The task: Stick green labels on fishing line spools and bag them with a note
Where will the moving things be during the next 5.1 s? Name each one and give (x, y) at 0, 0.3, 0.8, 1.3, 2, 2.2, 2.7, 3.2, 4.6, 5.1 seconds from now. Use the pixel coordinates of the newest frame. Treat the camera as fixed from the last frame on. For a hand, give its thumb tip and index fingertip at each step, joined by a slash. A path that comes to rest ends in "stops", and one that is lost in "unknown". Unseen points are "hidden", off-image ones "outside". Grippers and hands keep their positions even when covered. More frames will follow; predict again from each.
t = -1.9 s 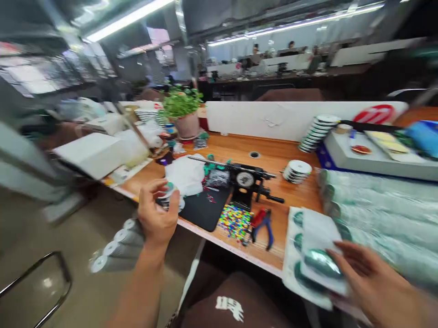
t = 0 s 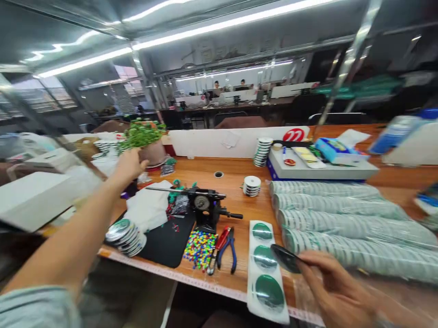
white fishing line spool: (253, 181) (253, 181) (265, 170) (274, 250) (261, 252) (262, 251) (261, 252) (259, 263) (121, 234) (124, 233)
round green label: (285, 258) (292, 258) (312, 261) (281, 257) (262, 253) (263, 251) (261, 252) (259, 263) (120, 232) (123, 231)
right hand: (300, 264)/(301, 262) (307, 265)/(309, 262) (327, 266)/(328, 259) (290, 253)/(292, 245) (270, 250)/(274, 245) (271, 250)/(275, 247) (271, 250)/(273, 247) (258, 241)/(263, 236) unknown

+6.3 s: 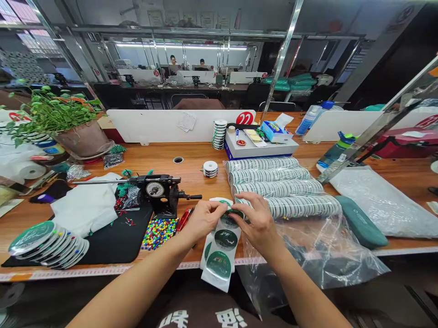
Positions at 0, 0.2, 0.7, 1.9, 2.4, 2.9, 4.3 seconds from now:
white fishing line spool: (210, 166) (210, 166) (210, 166) (231, 218) (227, 219) (225, 220) (202, 234)
round green label: (231, 219) (229, 216) (241, 226) (233, 218) (229, 219) (227, 220) (203, 233)
backing strip of green labels: (223, 246) (225, 243) (229, 236) stops
left hand: (230, 204)/(222, 219) (228, 198)/(220, 213) (215, 172)/(203, 162) (238, 239)/(231, 206) (234, 240)/(228, 206) (232, 241)/(226, 206) (209, 256)/(205, 219)
right hand: (233, 211)/(233, 207) (237, 213)/(233, 214) (253, 224)/(252, 225) (238, 212)/(241, 208) (235, 213)/(239, 212) (233, 213)/(238, 213) (206, 212)/(203, 227)

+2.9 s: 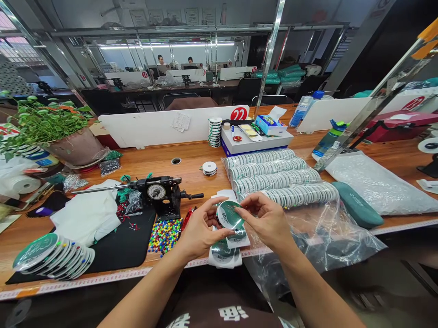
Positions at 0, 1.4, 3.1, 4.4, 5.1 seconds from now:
white fishing line spool: (229, 215) (208, 231) (18, 256) stops
round green label: (231, 215) (208, 230) (17, 254) stops
backing strip of green labels: (236, 234) (236, 234) hidden (233, 220) (236, 237)
left hand: (238, 234)/(228, 202) (216, 251)/(209, 216) (6, 274)/outside (232, 206)/(225, 197) (216, 170)/(205, 163)
right hand: (236, 208)/(241, 207) (210, 209)/(208, 224) unknown

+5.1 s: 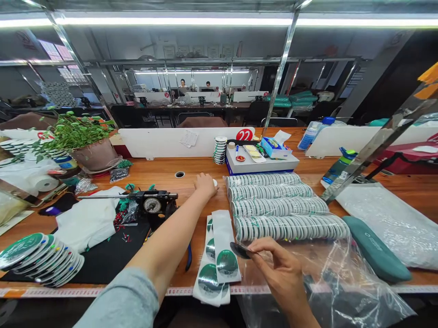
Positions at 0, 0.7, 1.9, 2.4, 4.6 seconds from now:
white fishing line spool: (214, 183) (233, 235) (220, 248) (219, 248) (14, 252)
round green label: (241, 250) (236, 235) (228, 246) (226, 245) (14, 250)
backing strip of green labels: (224, 246) (224, 246) (224, 246) (224, 246) (215, 260)
left hand: (218, 188)/(208, 179) (231, 252)/(233, 221) (228, 275)/(224, 234) (227, 275)/(223, 235) (71, 260)/(71, 259)
right hand: (252, 252)/(253, 253) (240, 230)/(245, 224) (227, 242)/(231, 236) (227, 242)/(231, 236) (220, 268)/(231, 236)

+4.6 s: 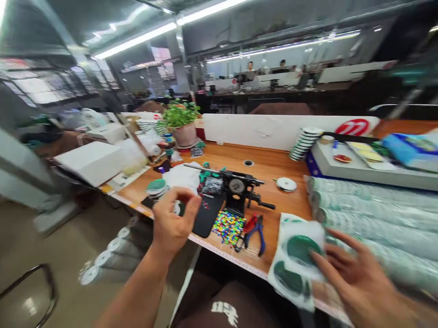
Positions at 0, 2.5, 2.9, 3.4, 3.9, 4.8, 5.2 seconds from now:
white fishing line spool: (286, 184) (298, 173) (307, 225) (291, 239) (290, 237) (284, 234) (278, 230)
round green label: hidden (326, 260) (318, 245) (288, 240) (287, 237) (280, 232) (275, 229)
left hand: (199, 197)/(194, 196) (307, 182)/(304, 172) (313, 245)/(325, 219) (291, 257)/(307, 228) (295, 259)/(305, 227) (300, 249)/(298, 225) (291, 244)/(288, 218)
right hand: (313, 260)/(325, 235) (369, 270)/(371, 263) (358, 245)/(354, 234) (306, 237)/(311, 230) (308, 235)/(312, 229) (298, 229)/(310, 217) (280, 231)/(283, 222)

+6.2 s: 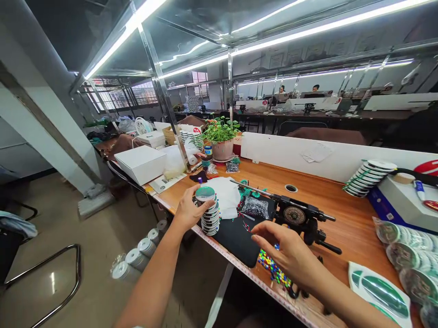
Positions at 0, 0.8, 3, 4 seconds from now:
tall stack of unlabelled spools: (368, 179) (368, 179) hidden (348, 180)
left hand: (212, 198)/(201, 186) (222, 232)/(196, 210) unknown
right hand: (254, 234)/(253, 239) (196, 196)/(193, 188) unknown

